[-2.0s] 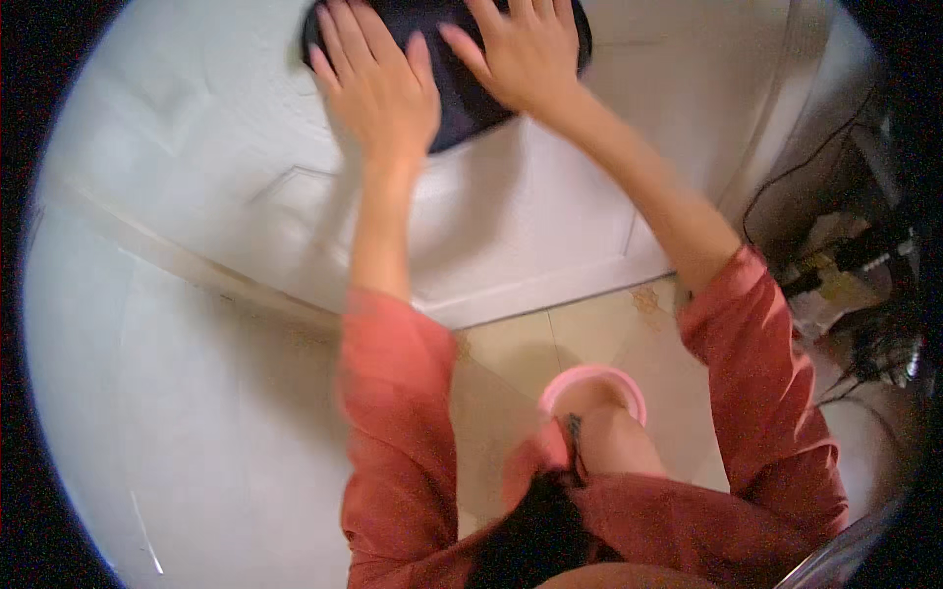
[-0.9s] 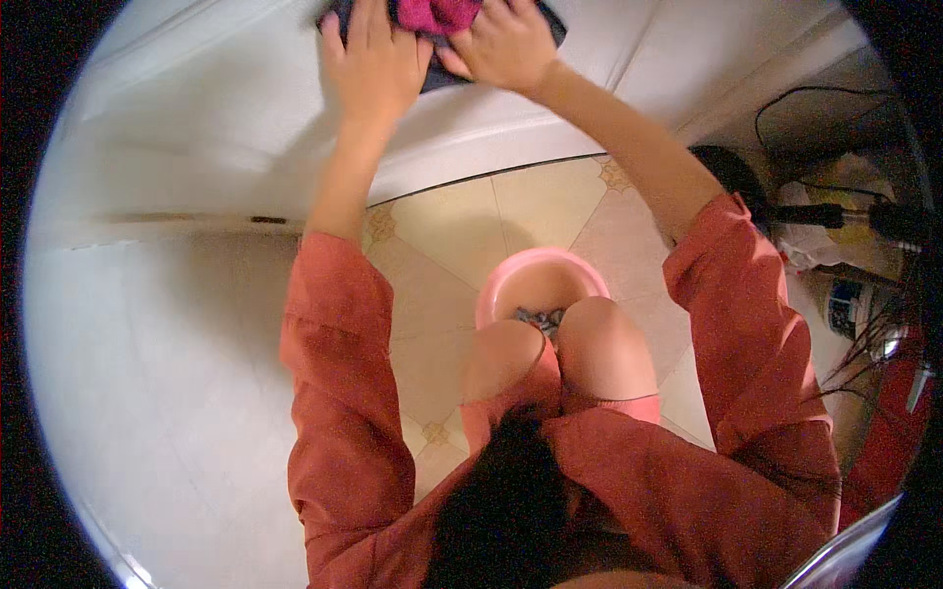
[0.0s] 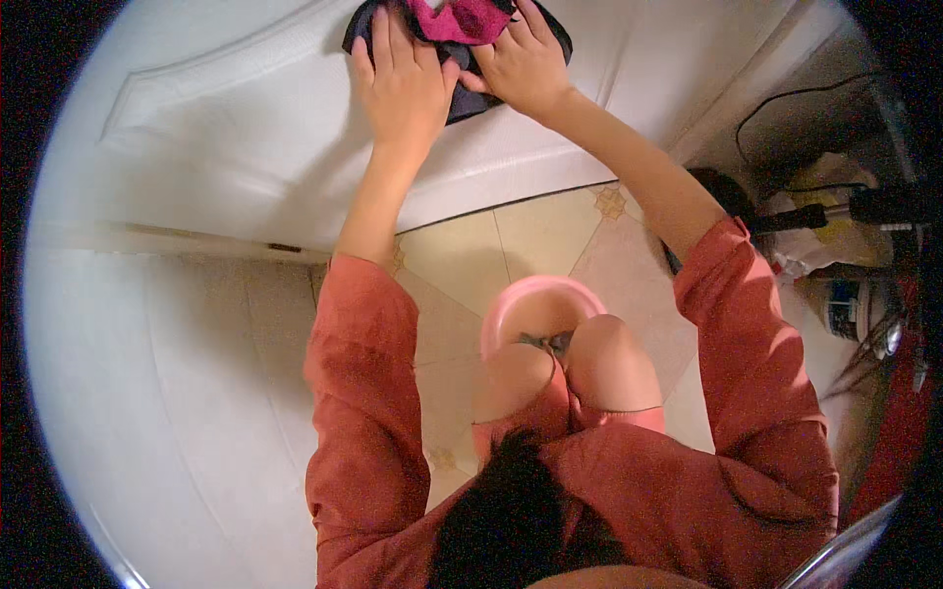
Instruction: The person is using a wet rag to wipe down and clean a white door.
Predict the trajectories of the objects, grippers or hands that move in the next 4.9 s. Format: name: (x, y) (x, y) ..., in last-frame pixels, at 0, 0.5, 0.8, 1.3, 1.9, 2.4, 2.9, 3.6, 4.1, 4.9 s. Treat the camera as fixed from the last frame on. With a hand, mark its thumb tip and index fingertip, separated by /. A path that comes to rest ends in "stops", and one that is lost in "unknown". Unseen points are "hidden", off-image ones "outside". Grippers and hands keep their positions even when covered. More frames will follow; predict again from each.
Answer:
black and pink cleaning rag: (458, 47) (481, 158) (470, 165) (481, 119) (489, 161) (496, 164) (502, 172) (502, 197) (535, 176) hidden
left hand: (449, 69)/(412, 53) (468, 171)/(464, 148) (450, 174)/(463, 137) (467, 140)/(455, 97) (466, 179)/(477, 148) (469, 182)/(487, 158) (471, 184)/(497, 164) (485, 202)/(500, 188) (516, 200)/(524, 169) unknown
right hand: (459, 80)/(464, 36) (511, 178)/(509, 166) (501, 190)/(505, 153) (488, 145)/(517, 105) (479, 184)/(513, 163) (500, 174)/(517, 163) (501, 187)/(508, 183) (499, 213)/(508, 204) (537, 192)/(548, 178) unknown

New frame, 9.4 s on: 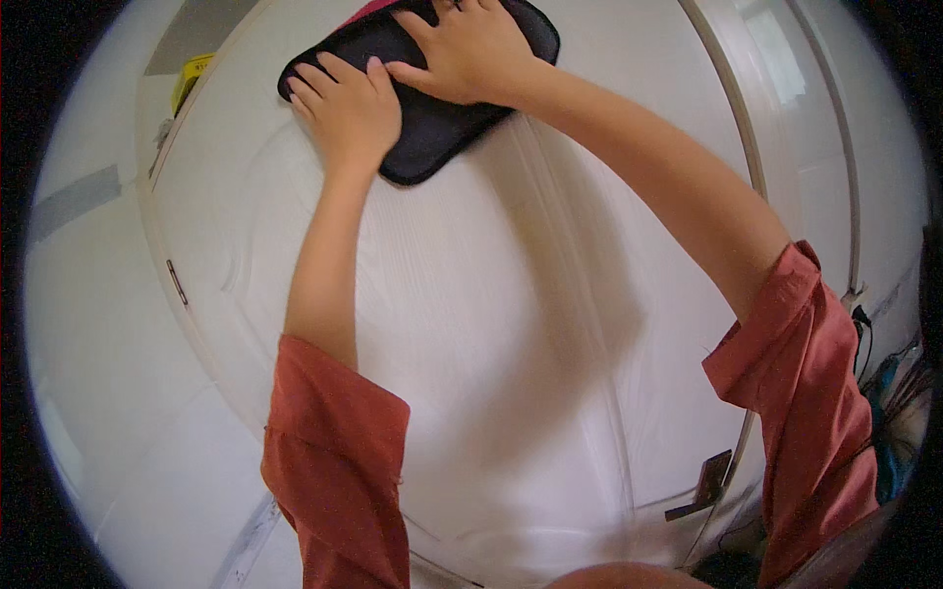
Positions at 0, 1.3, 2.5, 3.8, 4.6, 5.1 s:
black and pink cleaning rag: (421, 88) (568, 297) (582, 376) (588, 427) (593, 452) (598, 468)
left hand: (378, 60)/(323, 51) (551, 305)/(531, 266) (574, 376)/(544, 342) (582, 406)/(529, 367) (590, 460)/(555, 440) (586, 483)/(566, 464)
right hand: (394, 60)/(419, 2) (562, 310)/(574, 280) (577, 378)/(598, 351) (587, 391)/(607, 354) (593, 455)/(608, 439) (590, 471)/(605, 467)

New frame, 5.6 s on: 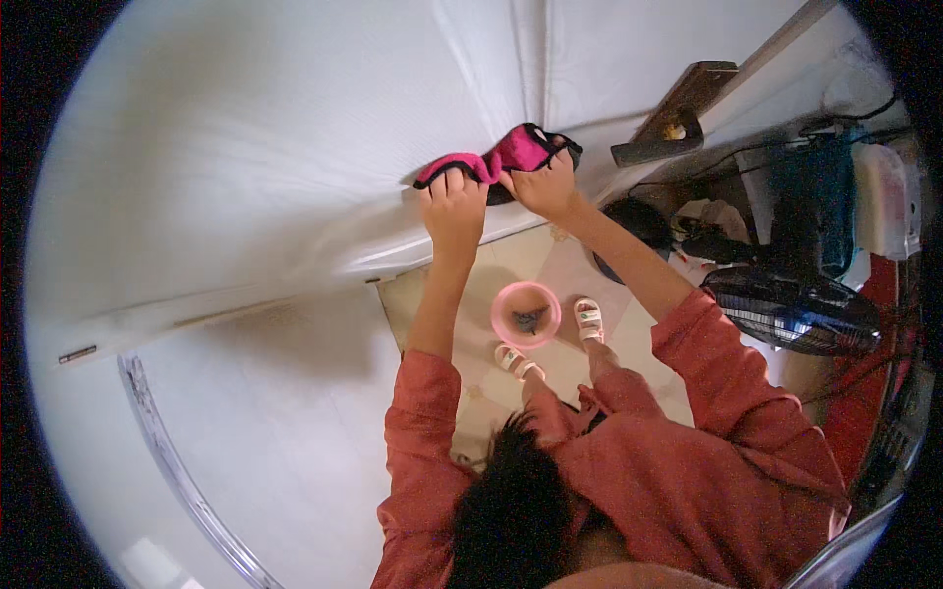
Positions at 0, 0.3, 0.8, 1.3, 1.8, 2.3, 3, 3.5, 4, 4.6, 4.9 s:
black and pink cleaning rag: (497, 163) (472, 119) (503, 176) (496, 163) (504, 183) (492, 174) (508, 170) (510, 198) (508, 196) (513, 200) (523, 210)
left hand: (483, 179)/(462, 180) (461, 133)/(427, 133) (492, 176)/(476, 175) (484, 168)/(441, 164) (507, 179)/(477, 174) (487, 170)/(467, 160) (503, 178)/(487, 162) (507, 213)/(492, 199) (502, 200)/(486, 192) (509, 208)/(500, 197) (514, 220)/(508, 217)
right hand: (492, 176)/(502, 158) (458, 133)/(474, 125) (505, 189)/(507, 169) (509, 190)/(516, 163) (520, 190)/(528, 164) (502, 185)/(520, 159) (515, 180)/(536, 158) (520, 211)/(532, 192) (492, 202)/(522, 172) (505, 210)/(517, 192) (515, 226)/(526, 214)

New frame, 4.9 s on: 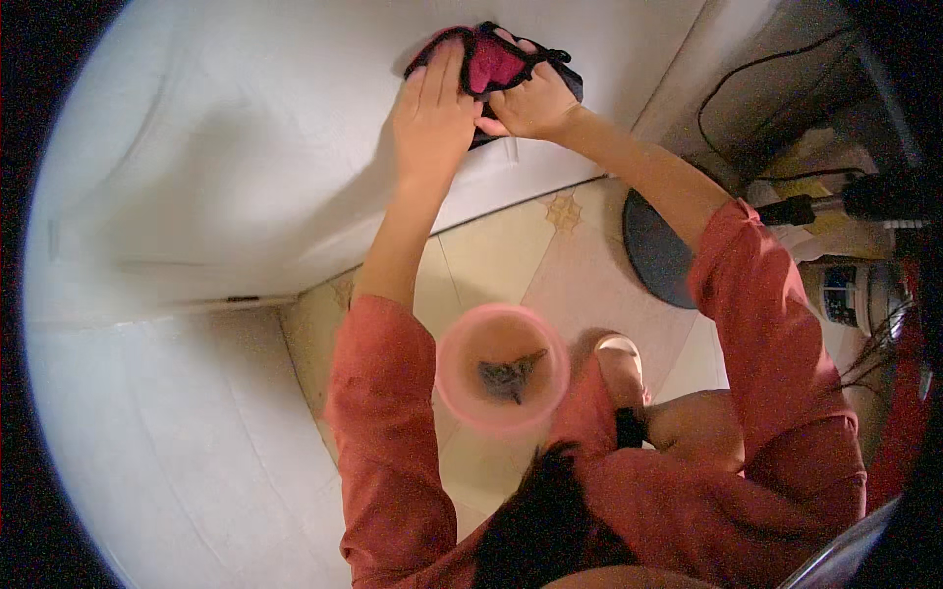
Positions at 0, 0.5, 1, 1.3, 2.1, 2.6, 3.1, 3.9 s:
black and pink cleaning rag: (492, 80) (497, 122) (491, 162) (480, 172) (516, 187) (514, 160) hidden hidden
left hand: (471, 103)/(456, 92) (480, 141)/(474, 124) (475, 171)/(473, 151) (454, 191)/(460, 168) (483, 252)/(481, 204) (509, 196)/(450, 167) unknown
right hand: (474, 119)/(502, 92) (481, 157)/(483, 124) (495, 171)/(478, 161) (494, 193)/(470, 179) (523, 186)/(498, 183) (546, 175)/(530, 151) unknown

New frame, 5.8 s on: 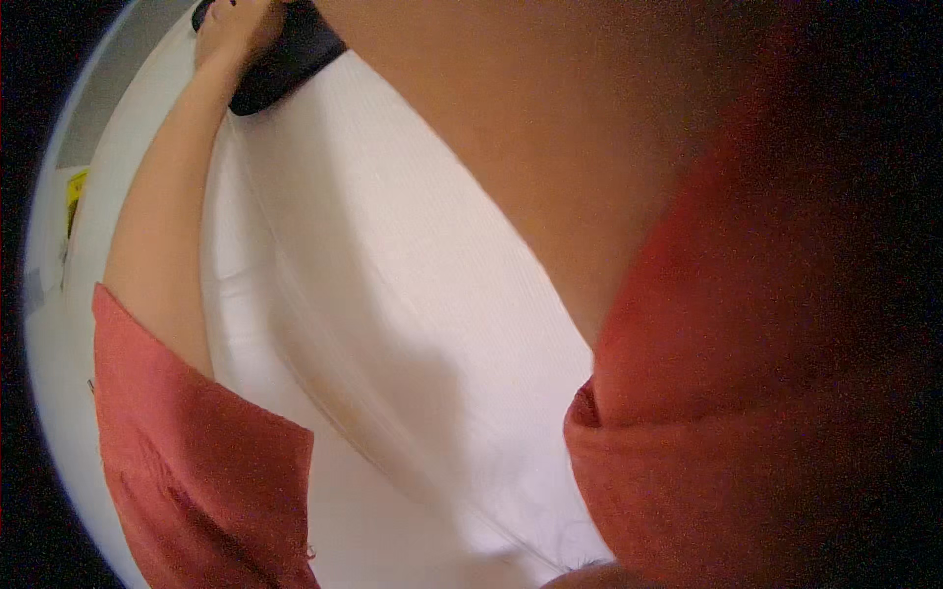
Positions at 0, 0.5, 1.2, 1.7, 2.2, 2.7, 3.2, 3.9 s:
black and pink cleaning rag: (280, 44) outside (520, 145) (590, 298) (634, 450) (597, 307) (640, 400) (651, 442)
left hand: outside outside (456, 50)/(376, 8) (573, 282)/(486, 222) (623, 455)/(587, 423) (581, 266)/(472, 199) (612, 339)/(531, 301) (650, 454)/(613, 432)
right hand: outside outside (484, 30)/(531, 6) (575, 241)/(616, 208) (628, 431)/(655, 413) (577, 210)/(630, 148) (614, 295)/(655, 259) (642, 429)/(675, 400)

